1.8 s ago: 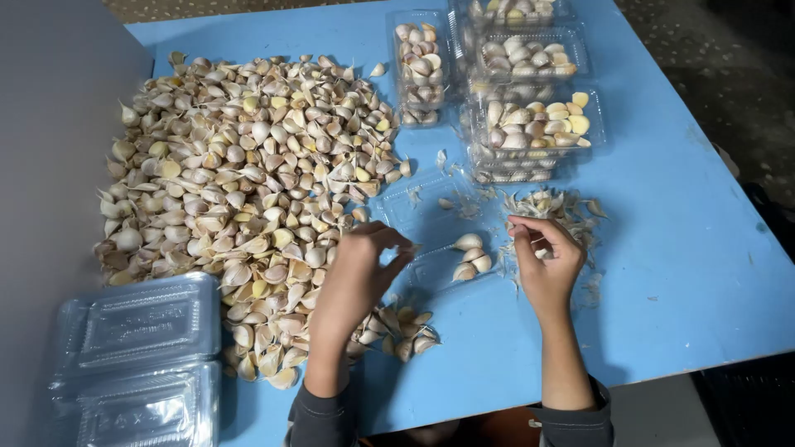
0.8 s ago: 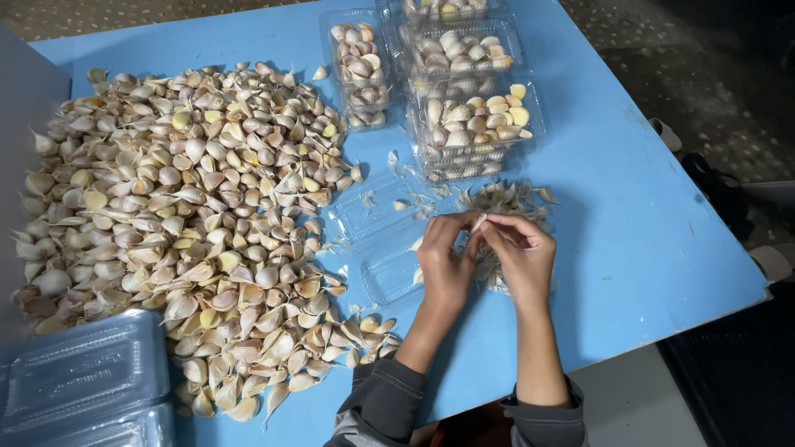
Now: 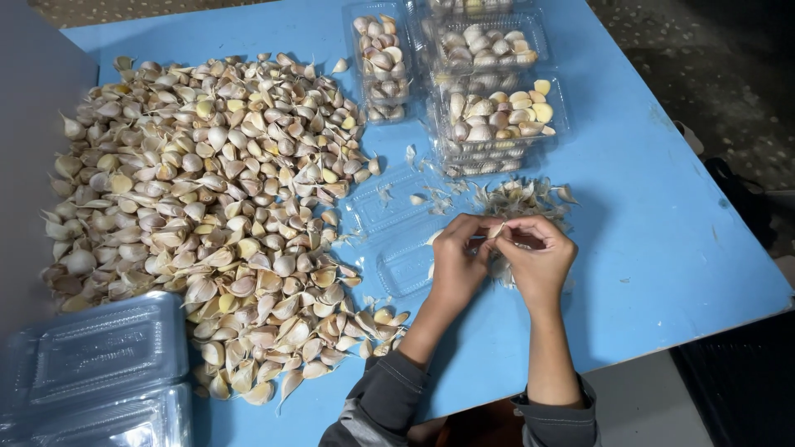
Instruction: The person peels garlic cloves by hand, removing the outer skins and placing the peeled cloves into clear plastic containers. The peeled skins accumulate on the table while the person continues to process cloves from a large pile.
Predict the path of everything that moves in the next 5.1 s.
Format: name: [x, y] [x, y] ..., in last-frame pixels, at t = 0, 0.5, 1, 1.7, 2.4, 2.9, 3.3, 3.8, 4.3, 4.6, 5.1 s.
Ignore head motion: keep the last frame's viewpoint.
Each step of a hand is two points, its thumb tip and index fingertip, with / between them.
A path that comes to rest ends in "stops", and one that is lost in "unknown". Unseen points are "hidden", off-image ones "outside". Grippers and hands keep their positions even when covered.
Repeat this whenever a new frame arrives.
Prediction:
pale garlic clove: [496, 231] [493, 232] [491, 226] [510, 231] [517, 237] [529, 242] [515, 233] [501, 228] [495, 224] [499, 226] [502, 229]
left hand: [500, 237]/[501, 221] [498, 237]/[497, 223] [491, 230]/[487, 216] [510, 236]/[508, 233] [512, 240]/[509, 239] [530, 246]/[528, 248] [512, 238]/[510, 230] [507, 234]/[499, 218] [493, 226]/[492, 212] [502, 231]/[499, 215] [504, 235]/[499, 217]
right hand: [502, 230]/[506, 226] [505, 233]/[511, 225] [515, 237]/[510, 222] [514, 233]/[519, 233] [527, 235]/[531, 236] [533, 230]/[539, 223] [514, 234]/[512, 219] [510, 233]/[514, 231] [503, 243]/[504, 236] [500, 247]/[507, 239] [501, 249]/[508, 243]

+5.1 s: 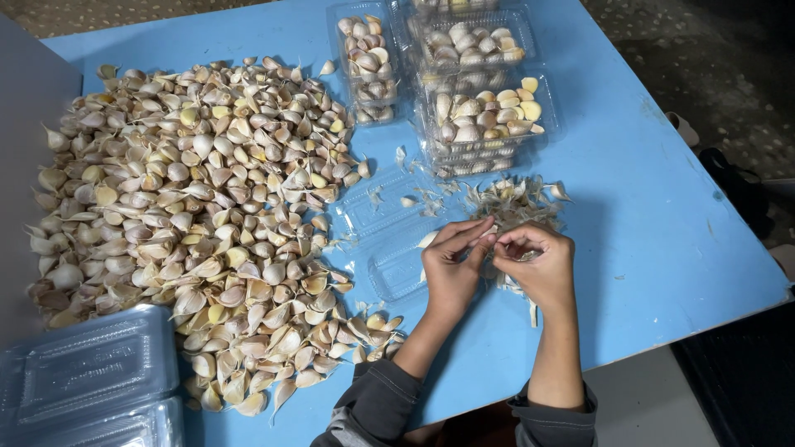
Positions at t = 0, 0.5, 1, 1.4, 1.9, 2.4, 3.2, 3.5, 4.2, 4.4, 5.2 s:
left hand: [494, 236]/[488, 217] [494, 239]/[494, 221] [502, 247]/[502, 232] [491, 238]/[489, 226] [490, 234]/[488, 220] [495, 234]/[486, 222] [490, 232]/[483, 219] [491, 233]/[481, 221] [489, 236]/[479, 223] [494, 236]/[483, 223] [489, 235]/[488, 221]
right hand: [492, 249]/[499, 243] [503, 248]/[507, 243] [532, 235]/[535, 228] [513, 240]/[510, 231] [495, 240]/[501, 235] [489, 241]/[496, 227] [486, 244]/[493, 238] [488, 246]/[494, 243] [487, 245]/[495, 243] [490, 246]/[497, 244] [503, 241]/[507, 237]

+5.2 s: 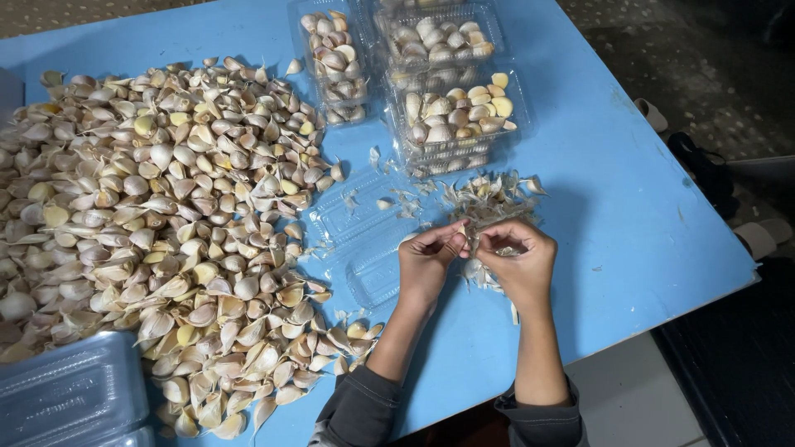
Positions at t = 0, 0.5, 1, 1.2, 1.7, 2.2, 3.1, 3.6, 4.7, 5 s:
pale garlic clove: [467, 235] [468, 229] [470, 232] [476, 234] [474, 234] [477, 239] [484, 235] [461, 225] [473, 230] [478, 234]
left hand: [466, 236]/[465, 221] [467, 234]/[464, 218] [477, 244]/[470, 219] [483, 247]/[477, 221] [481, 245]/[472, 220] [479, 251]/[471, 224] [485, 248]/[477, 230] [465, 233]/[456, 214] [475, 239]/[467, 220] [482, 244]/[474, 225]
right hand: [481, 241]/[485, 238] [480, 238]/[480, 237] [477, 237]/[479, 235] [484, 241]/[487, 238] [485, 234]/[486, 229] [488, 240]/[490, 235] [500, 237]/[504, 230] [503, 236]/[497, 223] [480, 233]/[484, 229] [485, 237]/[487, 230]

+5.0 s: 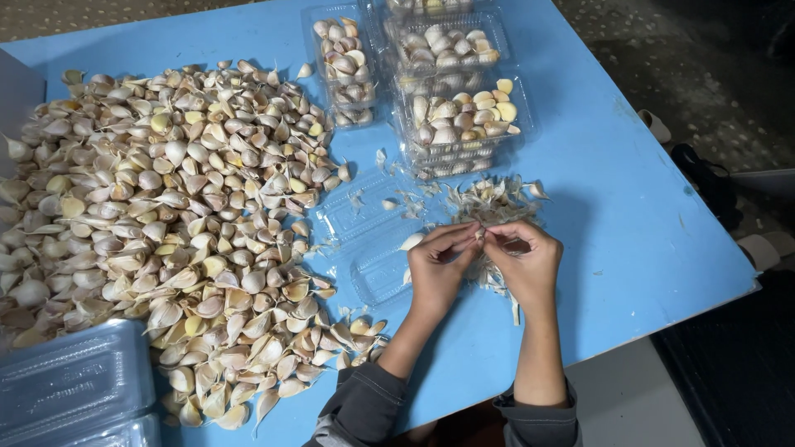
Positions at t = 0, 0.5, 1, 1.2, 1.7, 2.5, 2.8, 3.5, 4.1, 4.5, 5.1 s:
left hand: [483, 244]/[475, 225] [471, 236]/[463, 219] [473, 241]/[474, 227] [474, 241]/[475, 230] [480, 241]/[484, 230] [472, 233]/[472, 229] [473, 233]/[467, 229] [469, 231]/[467, 222] [479, 233]/[472, 225] [475, 233]/[469, 230] [472, 235]/[469, 233]
right hand: [486, 237]/[488, 230] [495, 239]/[495, 233] [478, 240]/[476, 227] [477, 239]/[479, 233] [484, 240]/[486, 235] [496, 239]/[503, 241] [508, 232]/[504, 224] [475, 236]/[482, 226] [478, 237]/[486, 224] [483, 240]/[487, 229] [486, 241]/[489, 229]

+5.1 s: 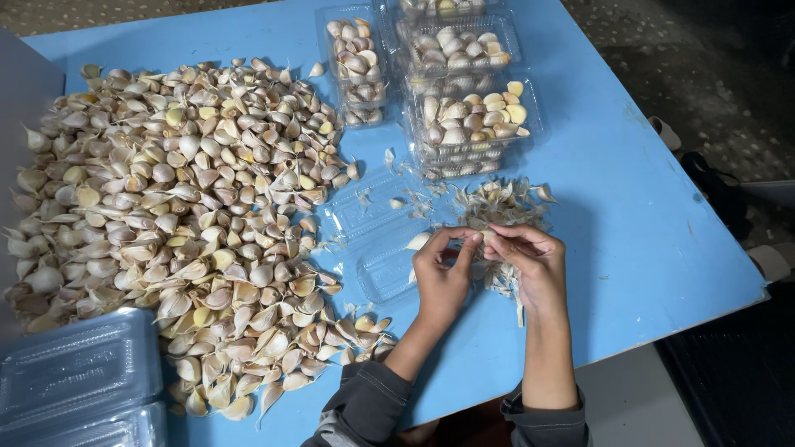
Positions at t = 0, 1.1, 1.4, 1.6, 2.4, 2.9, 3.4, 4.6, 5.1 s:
pale garlic clove: [484, 236] [490, 232] [503, 229] [509, 225] [503, 227] [482, 231] [469, 240] [409, 270] [418, 267]
left hand: [478, 234]/[475, 232] [479, 235]/[479, 235] [485, 237]/[486, 237] [490, 241]/[488, 241] [494, 249]/[491, 243] [479, 240]/[476, 225] [459, 245]/[455, 233] [311, 297]/[311, 291] [324, 298]/[319, 289]
right hand: [492, 240]/[495, 229] [484, 243]/[491, 226] [502, 230]/[505, 217] [511, 228]/[513, 213] [503, 225]/[507, 218] [486, 236]/[494, 233] [474, 240]/[473, 224] [412, 267]/[403, 271] [415, 264]/[405, 261]

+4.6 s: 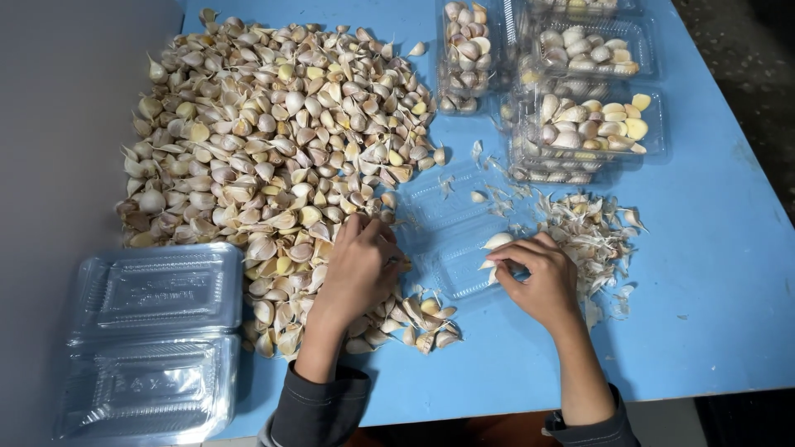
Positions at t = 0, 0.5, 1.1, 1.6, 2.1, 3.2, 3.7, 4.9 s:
pale garlic clove: [502, 264] [513, 264] [525, 265] hidden hidden hidden hidden hidden
yellowish garlic clove: hidden [408, 269] [484, 239] [583, 224] [584, 240] [604, 247] [613, 246] [518, 246]
left hand: [394, 270]/[396, 264] [402, 274]/[400, 264] [485, 249]/[496, 234] [586, 229]/[574, 216] [591, 240]/[582, 230] [605, 249]/[605, 239] [599, 250]/[596, 243] [520, 249]/[513, 227]
right hand: [502, 262]/[493, 264] [506, 260]/[498, 255] [554, 245]/[547, 235] [599, 241]/[602, 238] [603, 245]/[605, 242] [604, 249]/[613, 246] [619, 248]/[629, 246] [520, 250]/[519, 239]

